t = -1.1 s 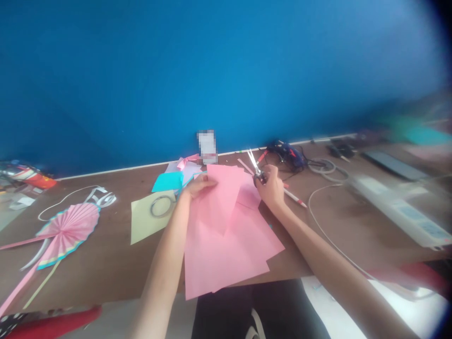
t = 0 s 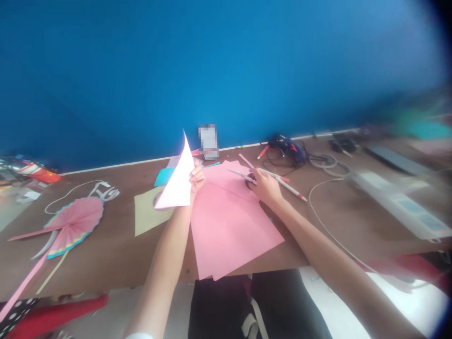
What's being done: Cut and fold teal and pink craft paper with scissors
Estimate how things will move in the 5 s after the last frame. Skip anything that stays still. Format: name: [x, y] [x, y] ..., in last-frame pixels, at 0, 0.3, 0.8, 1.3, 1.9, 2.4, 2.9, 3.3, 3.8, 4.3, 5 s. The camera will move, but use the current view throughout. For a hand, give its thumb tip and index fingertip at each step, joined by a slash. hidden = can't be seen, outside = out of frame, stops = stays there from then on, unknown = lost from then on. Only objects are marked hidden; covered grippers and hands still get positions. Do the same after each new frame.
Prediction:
small pink paper sheet: [178, 179] [195, 183] [225, 191] [230, 212] stops
black-handled scissors: [248, 178] [240, 184] [252, 179] [250, 175] stops
right hand: [251, 182]/[249, 174] [246, 186]/[244, 184] [254, 181]/[250, 178] [256, 180]/[252, 175] [260, 179]/[256, 182] [259, 179]/[255, 179] stops

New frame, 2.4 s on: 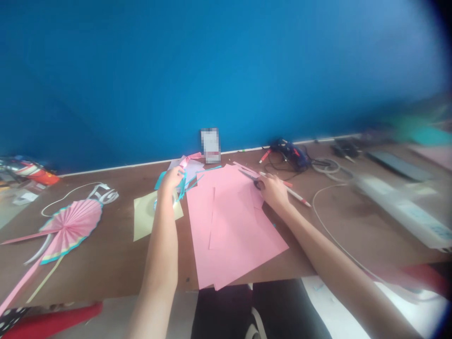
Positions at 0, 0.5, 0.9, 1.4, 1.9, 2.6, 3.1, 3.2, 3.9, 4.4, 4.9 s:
roll of white tape: [157, 204] [157, 204] [157, 204] [157, 204] [157, 204] [157, 204] [157, 204] [157, 204] [193, 191] [224, 179] [254, 173]
thin teal paper strip: hidden hidden hidden hidden hidden [180, 176] [178, 166] [180, 164] [218, 158] [190, 146] [229, 193]
left hand: [183, 177]/[185, 174] [184, 176]/[189, 173] [187, 177]/[189, 172] [187, 177]/[187, 175] [182, 174]/[183, 171] [182, 175]/[184, 169] [181, 162]/[182, 157] [183, 159]/[183, 153] [217, 147]/[219, 146] [188, 131]/[197, 138] [239, 174]/[238, 180]

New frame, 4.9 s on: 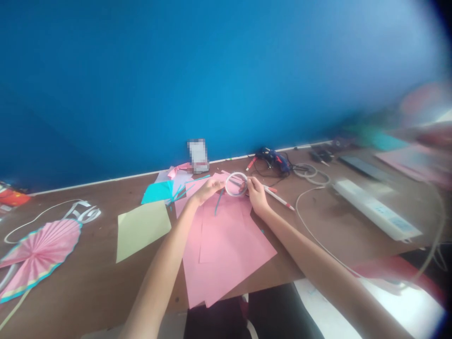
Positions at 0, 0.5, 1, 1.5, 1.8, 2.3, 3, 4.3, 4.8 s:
roll of white tape: [237, 185] [234, 186] [234, 185] [236, 187] [235, 187] [233, 188] [232, 190] [229, 194] [230, 194]
thin teal paper strip: [218, 203] [217, 200] [217, 199] [196, 191] [197, 194] [213, 201] [211, 197] [216, 204] [217, 204]
left hand: [226, 183]/[226, 190] [222, 187]/[221, 185] [221, 184]/[221, 185] [198, 174]/[197, 177] [204, 178]/[204, 180] [225, 189]/[224, 188] [220, 182]/[220, 184] [233, 189]/[231, 193] [234, 189]/[232, 194]
right hand: [248, 179]/[244, 183] [246, 180]/[243, 184] [247, 181]/[243, 184] [247, 181]/[244, 184] [247, 181]/[244, 185] [246, 182]/[243, 185] [245, 182]/[242, 187] [235, 192]/[234, 194] [235, 193]/[234, 192]

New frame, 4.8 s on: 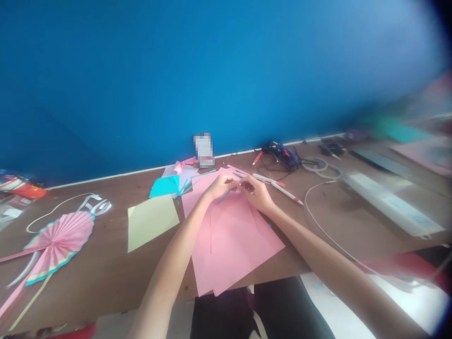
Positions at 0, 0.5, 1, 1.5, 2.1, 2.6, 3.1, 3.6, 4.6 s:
roll of white tape: [238, 186] [238, 187] [238, 187] [239, 187] [245, 186] [240, 181] [238, 181] [243, 183] [245, 181]
thin teal paper strip: [223, 198] [224, 199] [224, 200] [224, 201] [223, 199] [222, 192] [222, 192] [222, 192] [214, 190]
left hand: [240, 183]/[239, 187] [241, 185]/[241, 187] [240, 185]/[240, 187] [241, 187]/[240, 189] [236, 183]/[236, 186] [225, 174]/[227, 176] [223, 175]/[226, 177] [224, 175]/[226, 178] [213, 173]/[220, 174]
right hand: [242, 187]/[241, 185] [243, 186]/[240, 185] [243, 186]/[239, 186] [244, 187]/[241, 188] [266, 172]/[264, 177] [262, 177]/[259, 174] [241, 191]/[235, 186] [241, 188]/[241, 189] [248, 191]/[244, 188]

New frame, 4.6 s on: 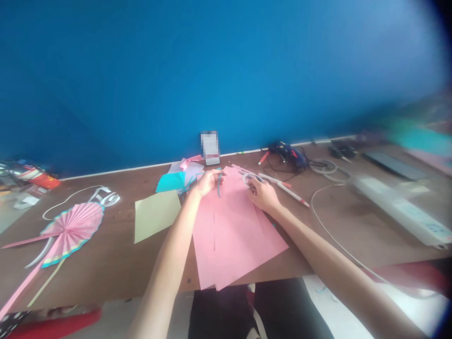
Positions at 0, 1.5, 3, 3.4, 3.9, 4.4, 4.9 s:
roll of white tape: [250, 180] [257, 177] [261, 178] [264, 177] [260, 178] [255, 181] [254, 181]
left hand: [218, 171]/[224, 172] [250, 181]/[252, 178] [225, 182]/[224, 185] [221, 190]/[219, 189] [227, 197]/[225, 191] [225, 187]/[223, 189] [225, 188]/[224, 189]
right hand: [252, 190]/[248, 187] [248, 183]/[249, 168] [248, 184]/[249, 184] [250, 182]/[251, 181] [246, 185]/[248, 184] [242, 190]/[243, 188] [242, 189]/[243, 188]

